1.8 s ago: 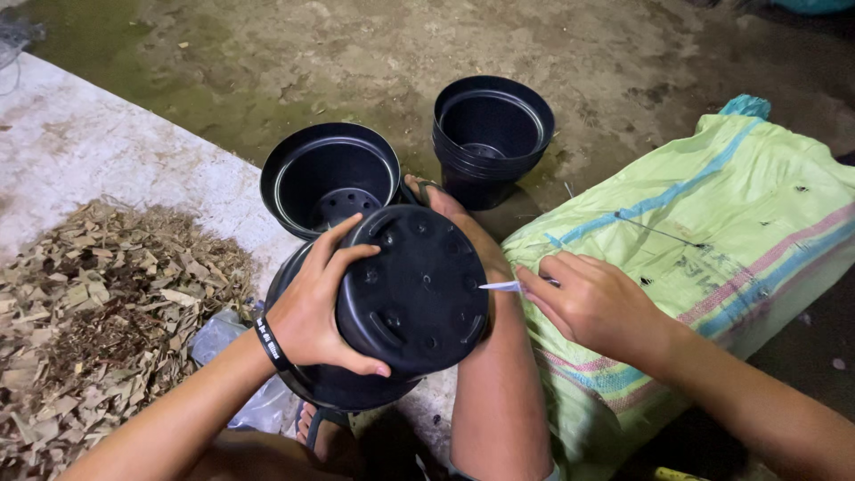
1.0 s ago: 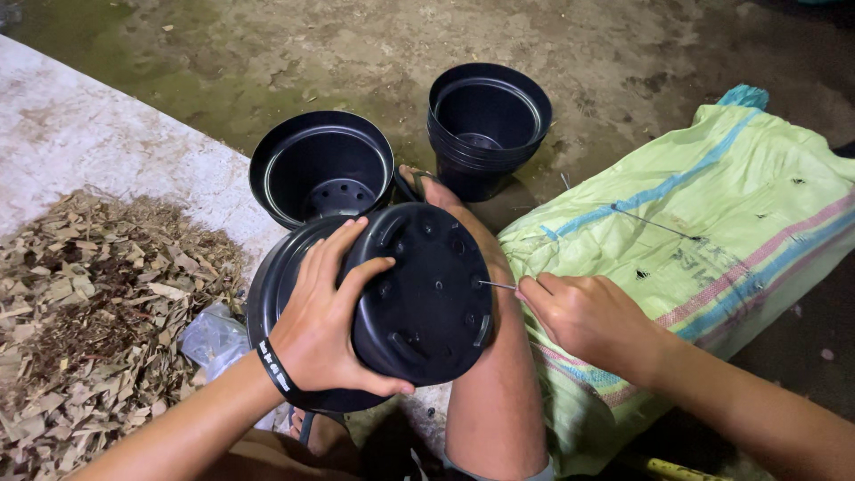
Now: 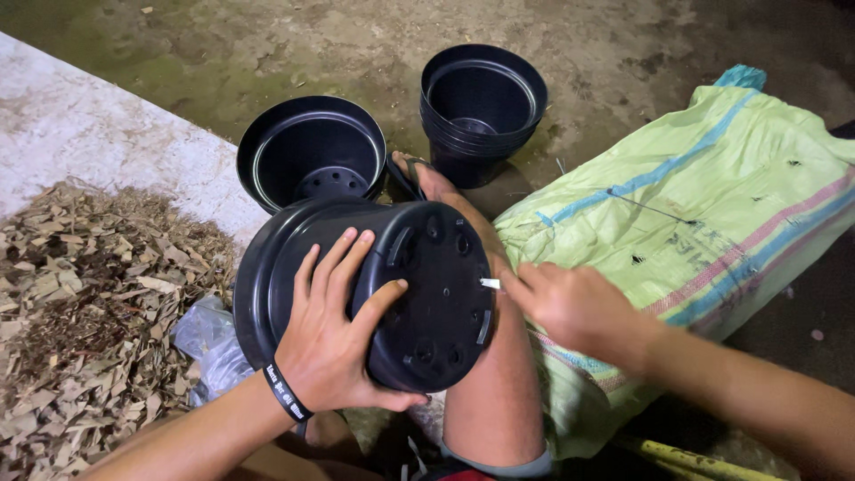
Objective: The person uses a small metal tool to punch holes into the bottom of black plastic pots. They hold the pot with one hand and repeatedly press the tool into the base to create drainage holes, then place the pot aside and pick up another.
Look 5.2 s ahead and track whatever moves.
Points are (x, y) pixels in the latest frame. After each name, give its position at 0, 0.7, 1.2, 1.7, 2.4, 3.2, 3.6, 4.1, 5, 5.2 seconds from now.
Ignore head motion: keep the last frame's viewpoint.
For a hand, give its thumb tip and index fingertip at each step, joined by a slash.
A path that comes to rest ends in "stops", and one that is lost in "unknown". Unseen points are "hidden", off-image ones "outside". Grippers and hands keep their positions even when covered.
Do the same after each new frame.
black plastic pot: (366, 298) (365, 290) (367, 288) (363, 292) (354, 288) (356, 282) (368, 278) stops
small metal knife: (497, 283) (497, 285) (496, 280) (492, 281) (491, 282) (496, 293) (507, 289) (501, 301) (497, 288) (505, 292)
left hand: (421, 399)/(400, 281) (419, 399)/(405, 290) (428, 406)/(414, 299) (423, 403)/(409, 283) (417, 409)/(423, 298) (412, 402)/(420, 308) (415, 405)/(416, 306) stops
right hand: (529, 309)/(512, 276) (523, 302)/(507, 281) (493, 277)/(503, 298) (506, 292)/(504, 269) (491, 277)/(506, 307) (501, 289)/(513, 313) (510, 292)/(513, 296) (507, 296)/(511, 319) (499, 285)/(509, 312) (505, 280)/(506, 311)

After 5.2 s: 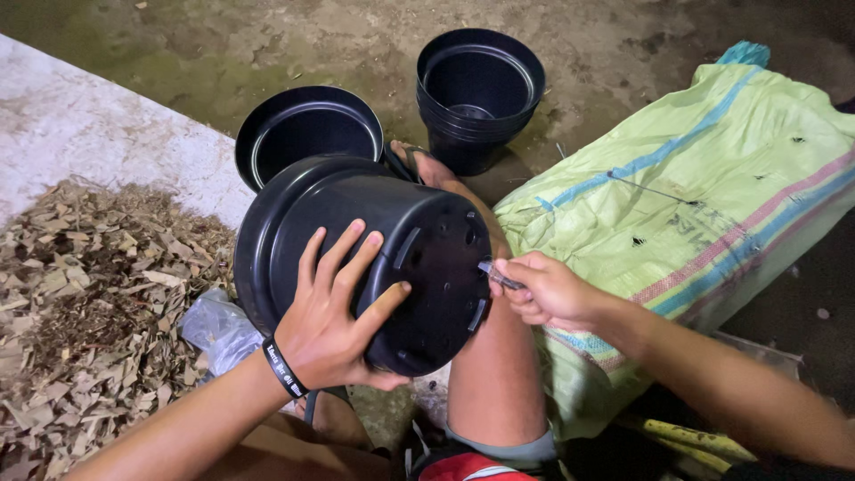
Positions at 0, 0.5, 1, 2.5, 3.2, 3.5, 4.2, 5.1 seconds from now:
black plastic pot: (363, 263) (368, 277) (365, 280) (374, 262) (372, 283) stops
small metal knife: (500, 275) (515, 263) (487, 272) (503, 229) (495, 245) (493, 258) (480, 252) (467, 248)
left hand: (410, 381)/(405, 286) (375, 357)/(358, 234) (369, 348)/(351, 227) (343, 353)/(352, 243) (351, 362)/(358, 246) (352, 359)/(360, 235) (353, 360)/(361, 231) (361, 351)/(358, 234)
right hand: (500, 263)/(501, 294) (523, 276)/(519, 282) (488, 291)/(462, 249) (465, 240)/(457, 212) (527, 257)/(493, 220) (514, 267)/(487, 228) (521, 261)/(489, 230) (510, 253)/(472, 228)

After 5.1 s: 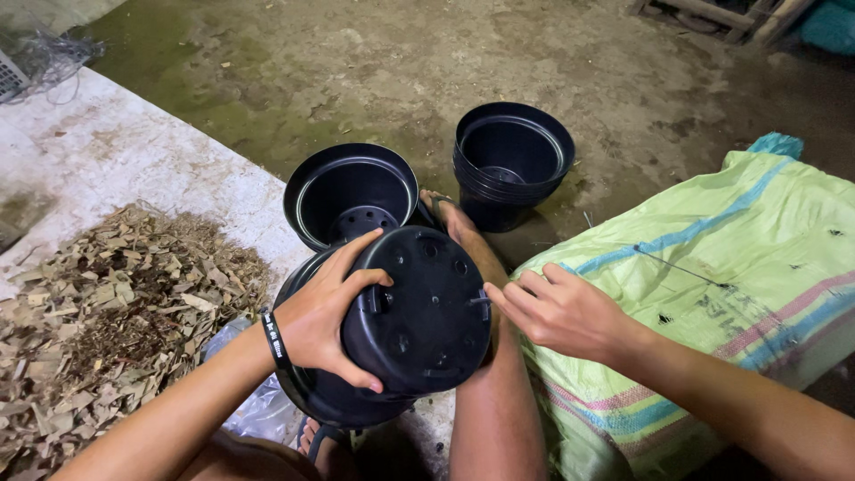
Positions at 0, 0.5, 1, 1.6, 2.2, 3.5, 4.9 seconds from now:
small metal knife: (486, 301) (492, 295) (502, 300) (501, 316) (497, 307) (510, 318) (542, 262)
left hand: (377, 387)/(388, 277) (389, 392)/(398, 285) (397, 406)/(406, 299) (402, 419)/(422, 336) (404, 419)/(420, 333) (398, 426)/(425, 347) (385, 393)/(387, 287)
right hand: (527, 310)/(492, 282) (515, 307)/(503, 279) (510, 307)/(518, 303) (513, 319)/(515, 326) (535, 329)/(510, 293) (510, 312)/(517, 341) (534, 271)/(529, 261)

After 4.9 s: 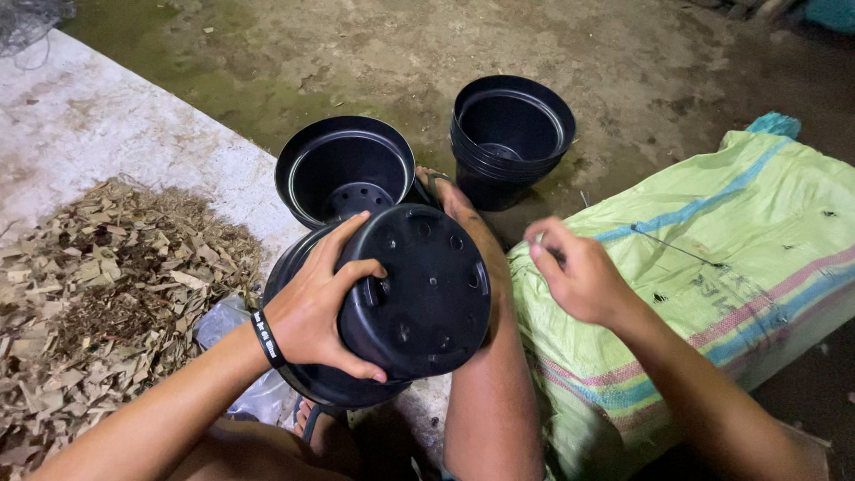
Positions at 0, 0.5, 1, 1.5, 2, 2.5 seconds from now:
small metal knife: (540, 240) (500, 316) (495, 330) (498, 329) (507, 348) (494, 338)
left hand: (382, 374)/(382, 267) (385, 373)/(381, 263) (408, 409)/(423, 310) (404, 404)/(410, 307) (404, 406)/(413, 311) (402, 406)/(421, 326)
right hand: (532, 250)/(527, 240) (537, 341)/(514, 309) (520, 341)/(523, 340) (510, 344)/(513, 328) (505, 357)/(514, 360) (500, 341)/(518, 355)

